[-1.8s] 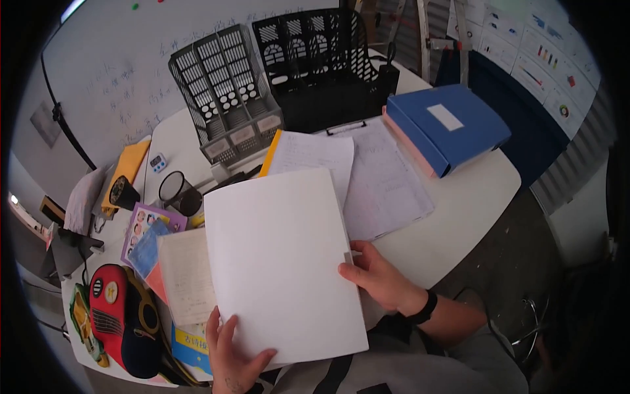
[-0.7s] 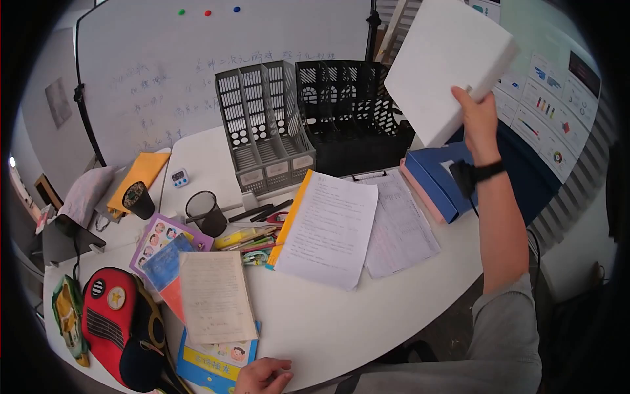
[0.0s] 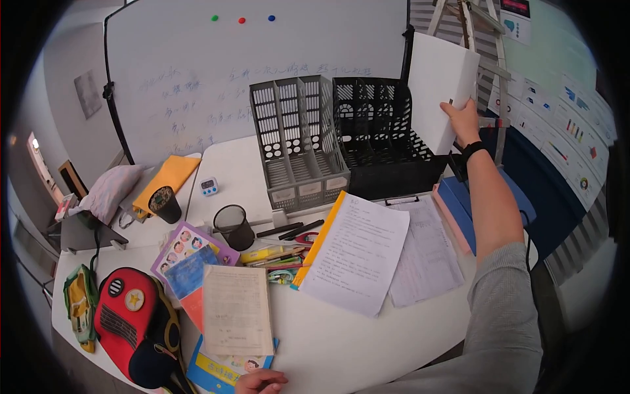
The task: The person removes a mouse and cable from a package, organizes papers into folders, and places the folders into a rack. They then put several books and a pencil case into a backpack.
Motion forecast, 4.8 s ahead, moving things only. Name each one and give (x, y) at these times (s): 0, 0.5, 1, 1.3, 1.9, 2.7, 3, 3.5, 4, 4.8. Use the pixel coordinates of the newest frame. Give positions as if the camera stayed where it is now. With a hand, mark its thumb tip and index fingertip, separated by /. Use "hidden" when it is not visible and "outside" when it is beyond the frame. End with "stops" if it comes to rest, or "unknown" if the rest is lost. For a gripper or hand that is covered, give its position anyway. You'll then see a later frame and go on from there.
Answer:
white file box: (443, 91) (432, 112) (433, 127) stops
document with yellow spine: (352, 252) (352, 252) (352, 252) (352, 252) (392, 228) (372, 306) (357, 265) (417, 245) (402, 247) (402, 247)
blue file box: (465, 209) (465, 209) (465, 209) (465, 209) (465, 209) (465, 209) (465, 209) (465, 209) (537, 229) (337, 327)
left hand: (280, 383)/(282, 377) (272, 382)/(276, 373) (279, 384)/(282, 377) (280, 385)/(282, 378) (276, 382)/(276, 374) (328, 373)/(327, 364) (314, 330)/(315, 328) (394, 272)/(393, 271) (386, 296)/(381, 283) outside/(264, 370)
right hand: (443, 104)/(456, 97) (427, 134)/(444, 128) (405, 157)/(411, 135) (384, 221)/(402, 198) (432, 193)/(427, 180) (411, 250)/(398, 232) (451, 223)/(445, 206) (487, 246)/(500, 214) (509, 256)/(516, 234) (406, 370)/(392, 365)

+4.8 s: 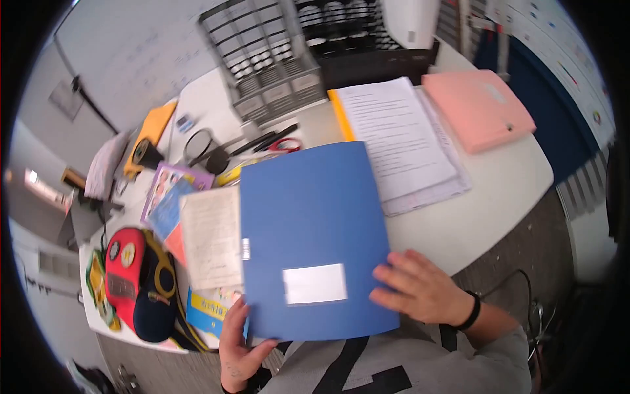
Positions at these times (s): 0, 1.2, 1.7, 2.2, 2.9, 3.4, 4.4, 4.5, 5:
blue file box: (315, 244) (300, 246) (214, 229) (268, 286) (263, 282) (282, 268) (271, 265) (271, 267) (269, 270)
left hand: (276, 344)/(242, 302) (286, 352)/(228, 297) (108, 217)/(117, 191) (259, 185)/(265, 179) (299, 365)/(267, 330) (300, 359)/(267, 329) (299, 359)/(273, 336) (297, 358)/(272, 338) (284, 358)/(266, 341)
right hand: (397, 301)/(378, 294) (244, 169)/(253, 144) (331, 168)/(322, 148) (361, 332)/(349, 292) (358, 328)/(349, 276) (352, 335)/(354, 282) (374, 312)/(358, 280) (374, 314)/(356, 278) (357, 316)/(354, 281)

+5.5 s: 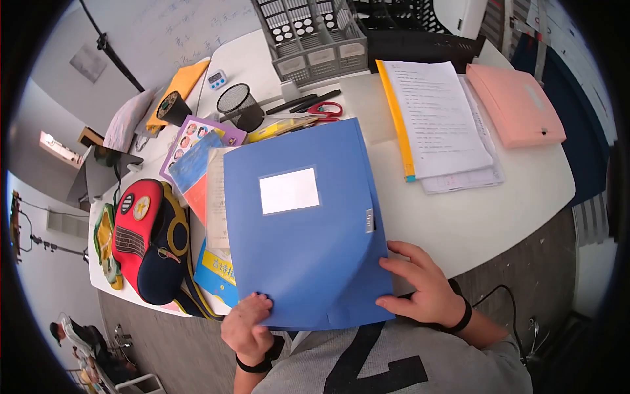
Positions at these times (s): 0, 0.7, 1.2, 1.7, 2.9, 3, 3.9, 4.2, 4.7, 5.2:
document with yellow spine: (433, 118) (433, 118) (433, 118) (433, 118) (431, 102) (430, 95) (206, 220) (219, 223) (216, 228) (248, 230)
blue file box: (305, 225) (301, 220) (302, 220) (298, 218) (306, 213) (295, 215) (321, 219) (331, 226) (334, 222) (336, 217)
left hand: (253, 319)/(249, 309) (199, 303)/(193, 289) (201, 305)/(192, 290) (188, 292)/(142, 316) (274, 286)/(253, 263) (270, 285)/(247, 261) (224, 272)/(216, 230) (209, 266)/(203, 229) (180, 245)/(184, 219) (215, 247)/(217, 223)
right hand: (381, 300)/(385, 262) (420, 260)/(423, 215) (390, 191)/(391, 149) (366, 278)/(356, 224) (412, 136)/(419, 126) (429, 119)/(427, 113) (277, 323)/(239, 295) (362, 337)/(345, 306) (382, 300)/(382, 273) (385, 290)/(386, 264)

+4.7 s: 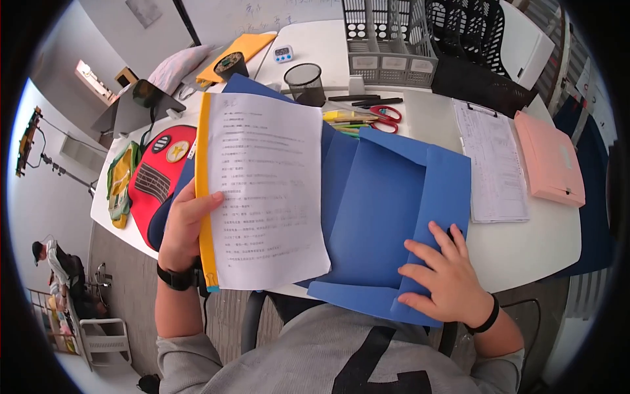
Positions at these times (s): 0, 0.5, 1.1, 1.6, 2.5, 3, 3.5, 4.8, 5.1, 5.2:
document with yellow spine: (264, 189) (289, 202) (326, 201) (345, 208) (387, 214) (391, 212) (392, 213) hidden hidden hidden
blue file box: (374, 217) (376, 214) (394, 218) (408, 220) (388, 218) (377, 217) (388, 210) (423, 215) (413, 216) (412, 218)
left hand: (221, 195)/(230, 171) (254, 209)/(259, 187) (292, 208)/(297, 183) (280, 234)/(276, 211) (333, 268)/(336, 235) (345, 264)/(352, 252) (189, 285)/(187, 268) (352, 291)/(362, 246) (350, 290)/(361, 244) (349, 290)/(356, 239)
right hand: (402, 301)/(408, 276) (406, 292)/(413, 268) stops

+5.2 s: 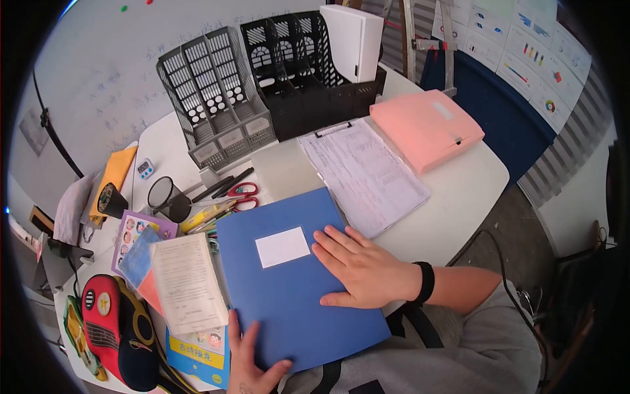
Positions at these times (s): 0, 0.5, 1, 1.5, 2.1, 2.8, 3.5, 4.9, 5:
blue file box: (298, 281) (300, 287) (269, 282) (224, 161) (387, 43) (343, 4) (325, 26) (325, 46) (325, 46)
left hand: (284, 361)/(260, 324) (262, 362)/(240, 316) (255, 372)/(224, 327) (279, 319)/(253, 307) (289, 353)/(283, 341) (279, 360)/(277, 355) (257, 359)/(259, 356) stops
right hand: (325, 300)/(321, 245) (327, 300)/(328, 241) (334, 319)/(330, 265) (250, 372)/(267, 239) (392, 102)/(430, 67) (343, 14)/outside (323, 31)/(347, 16) (315, 89)/(324, 70) (311, 102)/(317, 86)

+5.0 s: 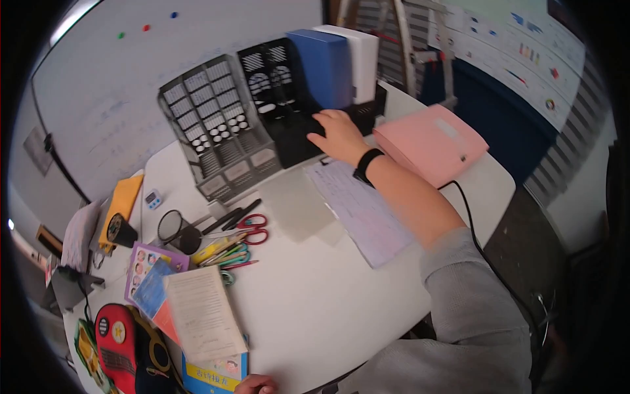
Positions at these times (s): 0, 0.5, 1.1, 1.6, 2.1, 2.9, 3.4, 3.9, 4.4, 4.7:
clipboard with papers: (362, 212) (362, 212) (376, 270) (373, 285) (385, 280) (374, 287) (362, 300) (343, 318) (343, 317) (344, 313)
left hand: (272, 387)/(275, 383) (274, 379)/(278, 376) (331, 294)/(336, 287) (364, 352)/(381, 336) (344, 274)/(347, 278) (288, 257)/(298, 247) (305, 254)/(315, 246) (292, 274)/(303, 262) (292, 302)/(300, 294) (297, 314)/(300, 312)
right hand: (314, 131)/(319, 114) (389, 216)/(397, 188) (421, 303)/(422, 260) (454, 287)/(453, 285) (426, 320)/(414, 330) (414, 334)/(408, 338) (415, 335)/(405, 344) (418, 334)/(409, 339) stops

